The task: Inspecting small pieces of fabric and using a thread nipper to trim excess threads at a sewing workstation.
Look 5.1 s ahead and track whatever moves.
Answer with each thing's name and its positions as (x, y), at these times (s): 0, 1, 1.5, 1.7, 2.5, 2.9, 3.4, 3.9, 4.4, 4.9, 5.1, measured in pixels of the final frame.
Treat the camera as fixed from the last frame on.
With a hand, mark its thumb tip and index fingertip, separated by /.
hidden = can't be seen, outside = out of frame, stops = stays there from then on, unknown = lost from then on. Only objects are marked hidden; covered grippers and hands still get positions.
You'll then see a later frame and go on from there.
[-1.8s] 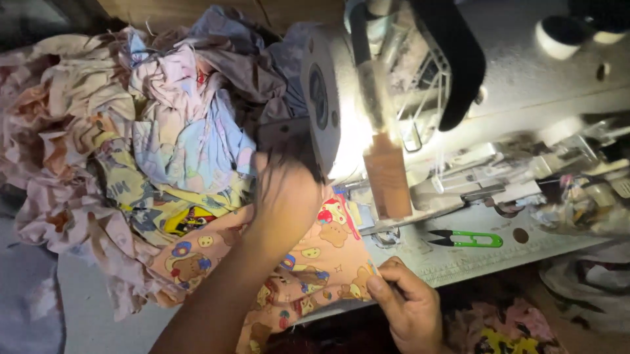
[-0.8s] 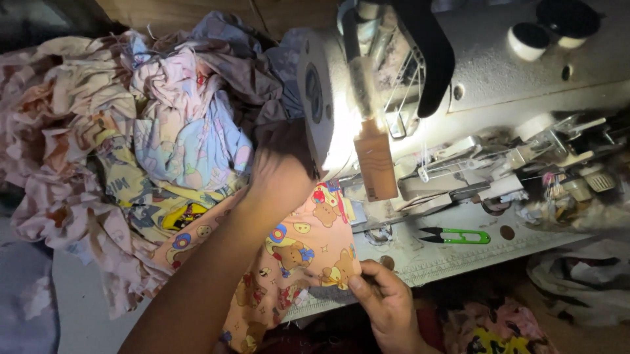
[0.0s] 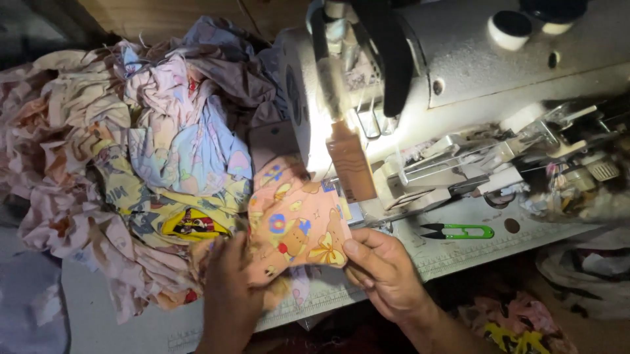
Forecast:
orange bear-print fabric piece: (290, 226) (273, 234) (288, 251) (277, 243) (280, 254) (278, 239) (279, 260) (269, 257) (249, 251) (238, 236) (239, 217)
left hand: (283, 281)/(242, 234) (213, 269)/(211, 239) (232, 315)/(254, 305) (198, 267)/(204, 300) (253, 328)/(225, 253) (239, 279)/(223, 238) (235, 283)/(235, 269) (193, 323)/(194, 259) (196, 288)/(198, 257) (314, 181)/(297, 179) (309, 177)/(296, 171)
right hand: (348, 246)/(337, 247) (347, 260)/(363, 247) (344, 249)/(362, 233) (350, 269)/(363, 254) (351, 277)/(364, 267) (341, 254)/(355, 246) (341, 250)/(356, 238) (345, 265)/(360, 259) (342, 227)/(331, 212) (629, 245)/(617, 233) (612, 250)/(604, 235)

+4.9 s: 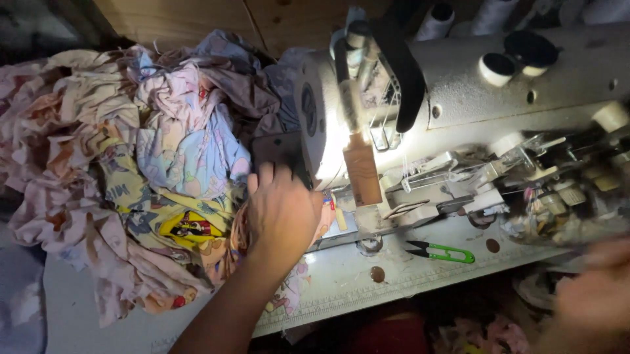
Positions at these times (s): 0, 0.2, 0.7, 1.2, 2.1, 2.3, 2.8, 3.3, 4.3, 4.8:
orange bear-print fabric piece: (236, 241) (238, 223) (241, 250) (236, 235) (261, 252) (254, 251) (289, 260) (256, 267) (297, 271) (253, 281)
green thread nipper: (441, 253) (441, 253) (434, 254) (414, 232) (337, 234) (338, 243) (326, 267) (329, 267) (365, 265) (355, 288)
left hand: (314, 192)/(297, 189) (309, 188)/(296, 182) (242, 159)/(240, 160) (307, 254)/(278, 244) (279, 273)/(277, 281) (293, 279)/(289, 265) (278, 246)/(280, 261) (292, 266)/(292, 278) (285, 262)/(297, 269) (324, 285)/(322, 280)
right hand: (597, 266)/(587, 255) (583, 271)/(576, 257) (431, 272)/(427, 255) (412, 239)/(415, 222) (305, 245)/(303, 248) (300, 257)/(309, 260) (307, 281)/(320, 260) (310, 277)/(323, 260) (338, 271)/(335, 281) (330, 295)/(326, 302)

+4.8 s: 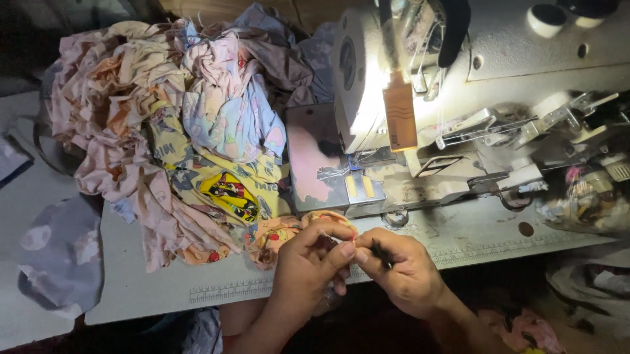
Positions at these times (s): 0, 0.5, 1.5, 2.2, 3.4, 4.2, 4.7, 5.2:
orange bear-print fabric piece: (285, 236) (289, 233) (302, 239) (299, 237) hidden hidden hidden (513, 337)
green thread nipper: (381, 256) (401, 255) (415, 255) (400, 259) (457, 224) stops
pale pink printed fabric piece: hidden hidden hidden hidden (136, 46) (280, 345) outside (262, 271)
left hand: (352, 244)/(350, 241) (361, 240)/(362, 237) (347, 240)/(352, 250) (358, 262)/(366, 264) (109, 21)/(100, 25) outside/(280, 328) outside (359, 274)/(367, 255)
right hand: (358, 253)/(353, 262) (378, 257)/(372, 261) (393, 258)/(387, 257) (381, 256)/(390, 244) unknown

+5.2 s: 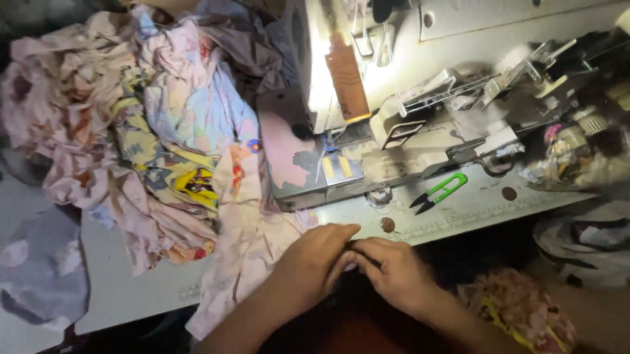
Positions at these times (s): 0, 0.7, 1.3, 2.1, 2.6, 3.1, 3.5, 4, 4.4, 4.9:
green thread nipper: (439, 194) (388, 236) (420, 200) (426, 186) stops
pale pink printed fabric piece: (251, 261) (258, 244) (252, 247) (257, 252) (260, 256) (258, 252) (259, 249) (261, 256) (290, 258) (296, 219)
left hand: (346, 253)/(353, 234) (348, 241)/(346, 241) (348, 252)/(351, 247) (309, 279)/(310, 281) (295, 293)/(291, 288) (300, 295)/(305, 276) (306, 297)/(308, 280) (296, 303)/(300, 291) (281, 223)/(282, 231) (315, 137)/(302, 136)
right hand: (352, 256)/(348, 252) (393, 245)/(382, 231) (405, 211)/(407, 199) (349, 267)/(344, 281) (332, 289)/(333, 296) (329, 310)/(322, 295) (329, 291)/(319, 276) (336, 289)/(330, 278) (319, 251)/(314, 262) (343, 180)/(339, 214)

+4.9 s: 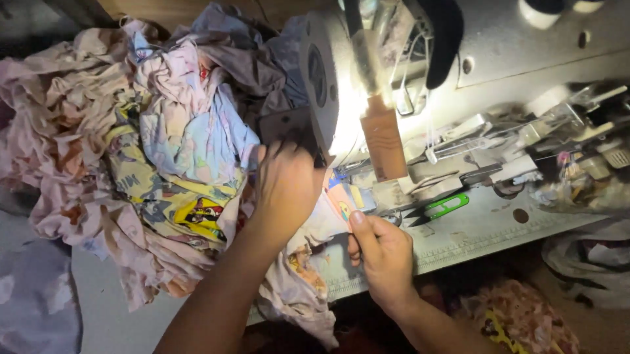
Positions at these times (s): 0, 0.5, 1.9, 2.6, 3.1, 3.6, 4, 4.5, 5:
pale pink printed fabric piece: (305, 256) (303, 252) (267, 213) (321, 215) (318, 225) (297, 213) (320, 212) (331, 194) (328, 193)
left hand: (322, 165)/(308, 164) (325, 163)/(317, 131) (305, 163)/(277, 174) (329, 203)/(333, 196) (340, 207)/(317, 205) (311, 185)/(303, 183) (312, 211)/(323, 204) (335, 242)/(327, 239) (314, 217)/(325, 225)
right hand: (356, 215)/(351, 251) (352, 218)/(354, 242) (251, 291)/(242, 259) (339, 243)/(339, 248) (339, 242)/(343, 256) (336, 237)/(329, 232) (337, 242)/(333, 239) (340, 261)/(341, 262) (339, 243)/(335, 239)

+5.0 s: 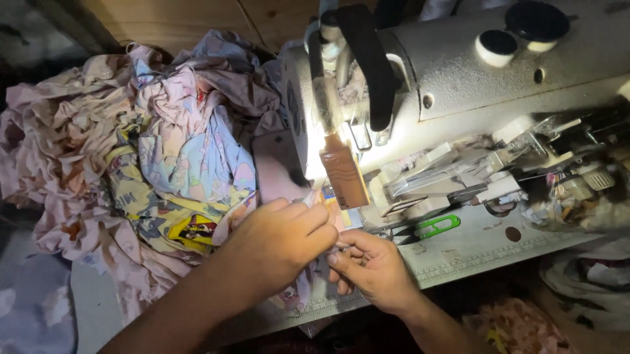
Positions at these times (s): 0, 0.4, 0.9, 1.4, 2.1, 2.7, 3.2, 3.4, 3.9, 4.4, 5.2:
green thread nipper: (428, 229) (428, 229) (428, 229) (428, 229) (427, 237) (312, 231) (319, 273) (340, 240) (345, 267) (320, 282) (352, 290)
pale pink printed fabric piece: (320, 208) (320, 209) (299, 237) (307, 232) (271, 249) (281, 259) (281, 267) (298, 272) (304, 304) (309, 258) (312, 263)
left hand: (305, 231)/(315, 239) (318, 232)/(308, 248) (289, 191)/(299, 194) (305, 186)/(297, 189) (253, 228)/(252, 217) (273, 253)/(267, 263) (282, 279)/(278, 288) (290, 281)/(286, 288) (311, 270)/(310, 272) (285, 256)/(293, 267) (303, 264)/(298, 273)
right hand: (330, 257)/(327, 253) (332, 253)/(327, 238) (337, 243)/(330, 221) outside (424, 249)/(416, 231) (307, 241)/(314, 221) (294, 276)/(297, 249) (314, 239)/(320, 252) (321, 283)/(328, 286) (318, 291)/(326, 272) (315, 288)/(332, 267)

